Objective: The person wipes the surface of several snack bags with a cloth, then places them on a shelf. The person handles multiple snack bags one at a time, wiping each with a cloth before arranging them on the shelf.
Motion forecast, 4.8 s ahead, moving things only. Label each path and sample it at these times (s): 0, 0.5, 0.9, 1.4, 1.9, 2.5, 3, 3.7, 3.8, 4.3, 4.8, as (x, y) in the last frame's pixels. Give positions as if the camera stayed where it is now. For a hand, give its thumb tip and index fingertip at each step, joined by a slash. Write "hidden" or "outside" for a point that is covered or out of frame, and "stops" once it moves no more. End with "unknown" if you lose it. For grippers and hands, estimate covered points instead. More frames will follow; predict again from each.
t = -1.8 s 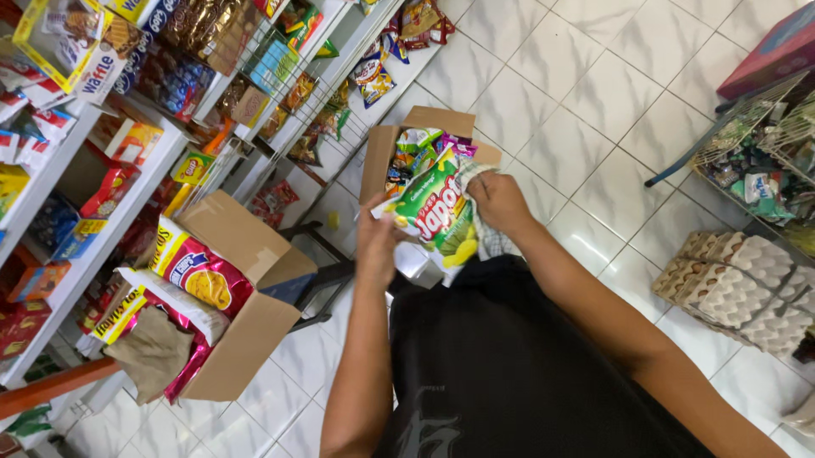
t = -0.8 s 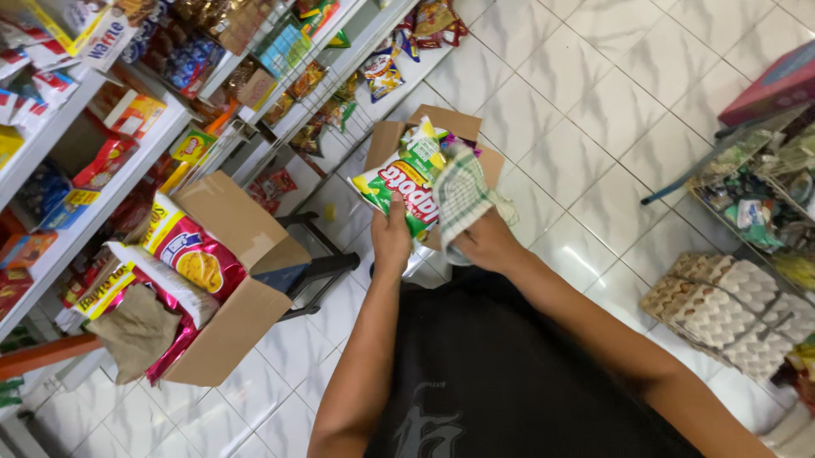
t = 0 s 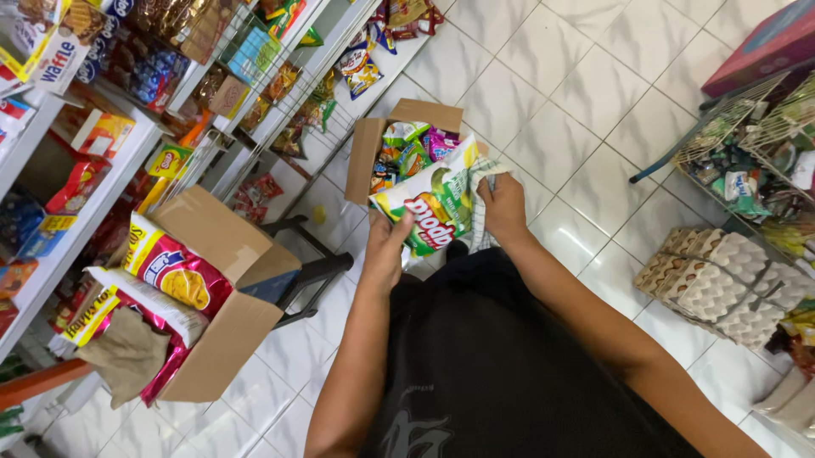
green and white Japota chip bag: (430, 204) (438, 207) (437, 230) (391, 250) (284, 322) (311, 396) (238, 404) outside outside outside outside
white and green checkered cloth: (483, 201) (494, 197) (483, 219) (383, 209) (233, 306) outside outside outside outside outside outside
left hand: (407, 212)/(403, 192) (399, 199)/(405, 189) (420, 227)/(405, 216) (358, 247)/(361, 241) (248, 337)/(255, 325) (253, 377)/(276, 367) (185, 434)/(227, 395) outside outside outside outside
right hand: (480, 180)/(485, 178) (499, 159)/(488, 167) (483, 174)/(487, 185) (420, 182)/(411, 182) (306, 226)/(300, 232) (196, 399)/(191, 401) (138, 398)/(155, 398) outside outside outside (93, 446)/(100, 441)

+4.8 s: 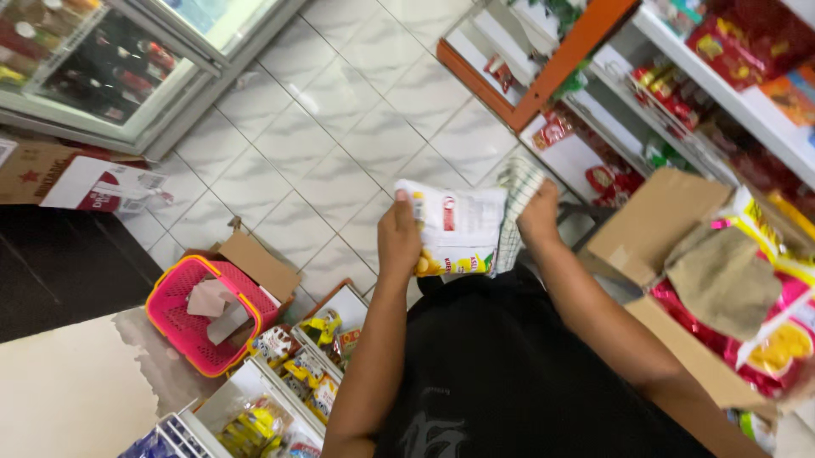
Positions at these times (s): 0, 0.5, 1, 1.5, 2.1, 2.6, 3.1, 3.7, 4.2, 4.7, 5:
green and white Japota chip bag: (452, 230) (410, 122) (449, 31) outside outside outside outside outside outside outside outside
white and green checkered cloth: (514, 207) (477, 91) (486, 59) outside stops
left hand: (400, 195)/(419, 214) (397, 115)/(416, 124) (402, 3)/(427, 18) outside outside outside outside outside outside outside outside
right hand: (512, 178)/(508, 178) (444, 161)/(440, 138) (513, 75)/(495, 86) (506, 19)/(512, 28) outside outside outside outside outside outside outside

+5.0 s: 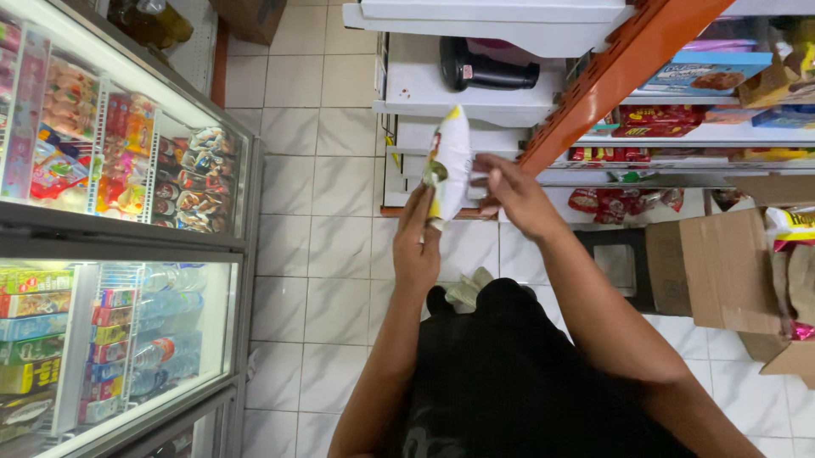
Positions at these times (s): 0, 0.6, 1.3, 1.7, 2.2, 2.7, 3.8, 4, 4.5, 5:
green and white Japota chip bag: (448, 165) (485, 235) (417, 283) (374, 291) (286, 186) (325, 185) (519, 290) (539, 237) (537, 213) (545, 225)
green and white Japota chip bag: hidden hidden hidden hidden hidden hidden hidden (487, 26) (439, 70) (432, 17)
left hand: (435, 221)/(429, 190) (454, 244)/(440, 208) (406, 293)/(398, 261) (356, 295)/(354, 261) (198, 181)/(248, 151) (226, 193)/(259, 172) unknown
right hand: (487, 173)/(483, 156) (518, 254)/(507, 215) (451, 281)/(446, 270) (411, 288)/(408, 276) (337, 193)/(335, 178) (352, 202)/(351, 189) (550, 318)/(551, 289) (578, 262)/(571, 237) (577, 228)/(565, 204) (586, 243)/(571, 221)

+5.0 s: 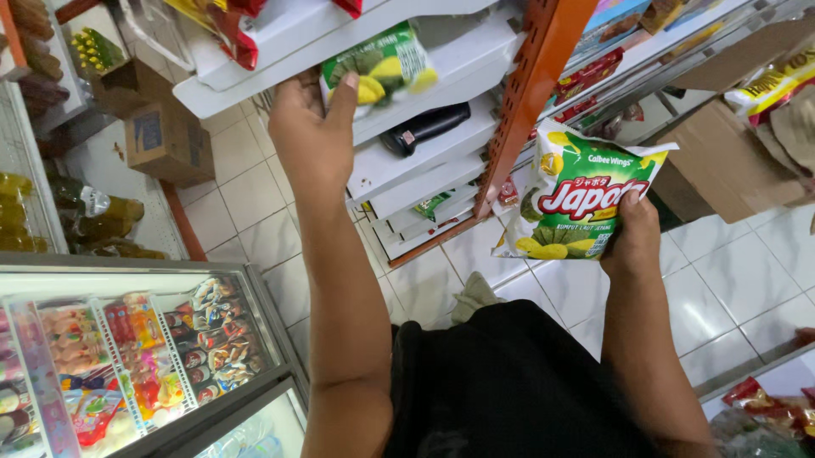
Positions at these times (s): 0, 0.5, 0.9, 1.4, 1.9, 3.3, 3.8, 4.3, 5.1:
green and white Japota chip bag: (582, 195) (560, 201) (601, 226) (663, 247) outside outside outside outside hidden
green and white Japota chip bag: (378, 70) (470, 19) (480, 28) (480, 28) (480, 28) (480, 28) (480, 28) (480, 28) hidden
left hand: (365, 74)/(344, 63) (453, 41)/(435, 16) (479, 118)/(453, 91) (661, 262)/(649, 222) outside outside outside outside outside
right hand: (636, 193)/(605, 178) (608, 193)/(583, 182) (651, 227)/(629, 213) (704, 258)/(683, 244) outside outside outside outside outside

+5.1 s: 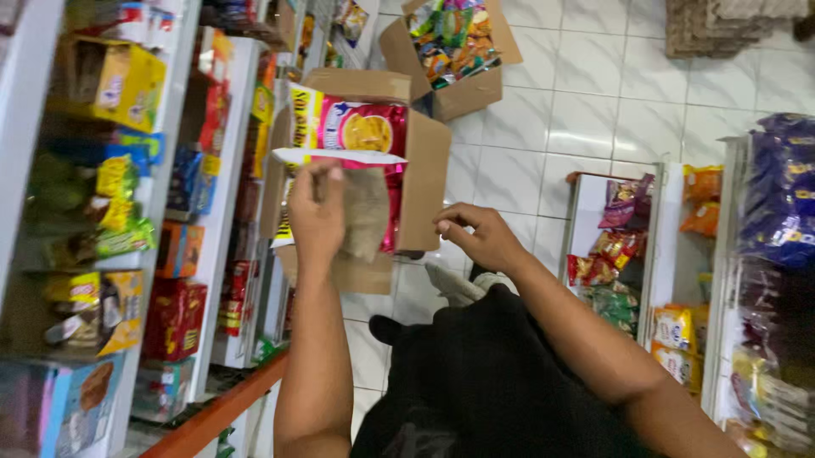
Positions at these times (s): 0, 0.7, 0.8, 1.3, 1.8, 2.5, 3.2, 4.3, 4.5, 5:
green Tic Tac snack bag: (455, 25) (455, 25) (455, 25) (455, 25) (474, 9) (433, 26) (365, 345) (363, 329) (340, 339) (332, 330)
beige cloth: (362, 214) (362, 214) (362, 214) (362, 214) (362, 214) (362, 214) (275, 237) (302, 303) (326, 265) (275, 234)
left hand: (340, 178)/(337, 173) (496, 92)/(493, 97) (500, 80)/(497, 85) (459, 93)/(456, 102) (491, 136)/(490, 143) (417, 99)/(416, 90) (361, 338)/(350, 348) (348, 294)/(329, 302) (347, 281)/(331, 292) (350, 281)/(328, 294)
right hand: (453, 228)/(448, 225) (570, 131)/(563, 140) (561, 121)/(555, 130) (482, 84)/(480, 91) (482, 48)/(479, 54) (464, 61)/(460, 69) (333, 247)/(298, 241) (333, 297)/(286, 286) (315, 269)/(291, 261) (281, 208)/(289, 223)

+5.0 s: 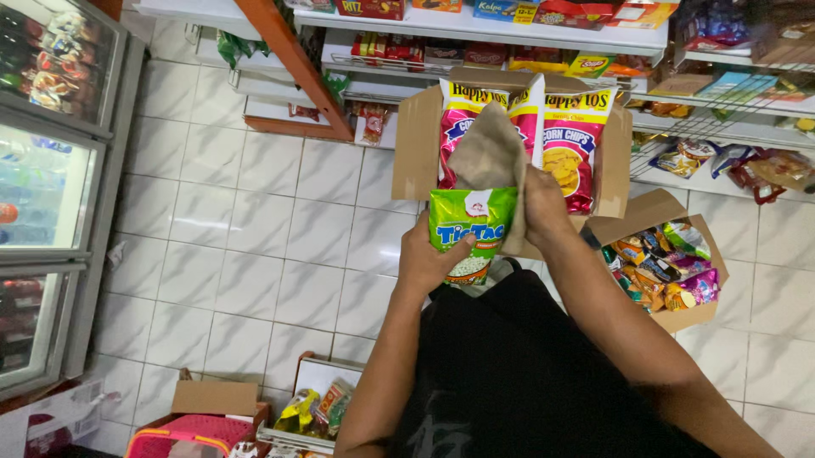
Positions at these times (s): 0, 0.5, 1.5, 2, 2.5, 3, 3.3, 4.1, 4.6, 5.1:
green Tic Tac snack bag: (470, 234) (458, 282) (465, 291) (450, 239) (418, 216) (438, 242) (424, 224) (433, 216) (434, 223) (401, 207)
beige cloth: (494, 159) (452, 231) (456, 232) (523, 174) (455, 212) (460, 202) (497, 182) (446, 190) (468, 188) (453, 229)
left hand: (473, 238)/(453, 215) (471, 262)/(454, 235) (473, 271)/(457, 248) (451, 235)/(429, 225) (434, 227)/(411, 214) (428, 231)/(412, 209) (379, 226)/(394, 212) (420, 233)/(446, 238) (389, 237)/(417, 213) (347, 234)/(366, 195)
right hand: (525, 165)/(505, 172) (452, 213)/(460, 200) (449, 224)/(453, 202) (563, 133)/(523, 137) (444, 203)/(457, 170) (462, 182)/(469, 196) (525, 140)/(504, 161) (450, 172)/(447, 174) (471, 155)/(473, 185) (473, 194)/(448, 193)

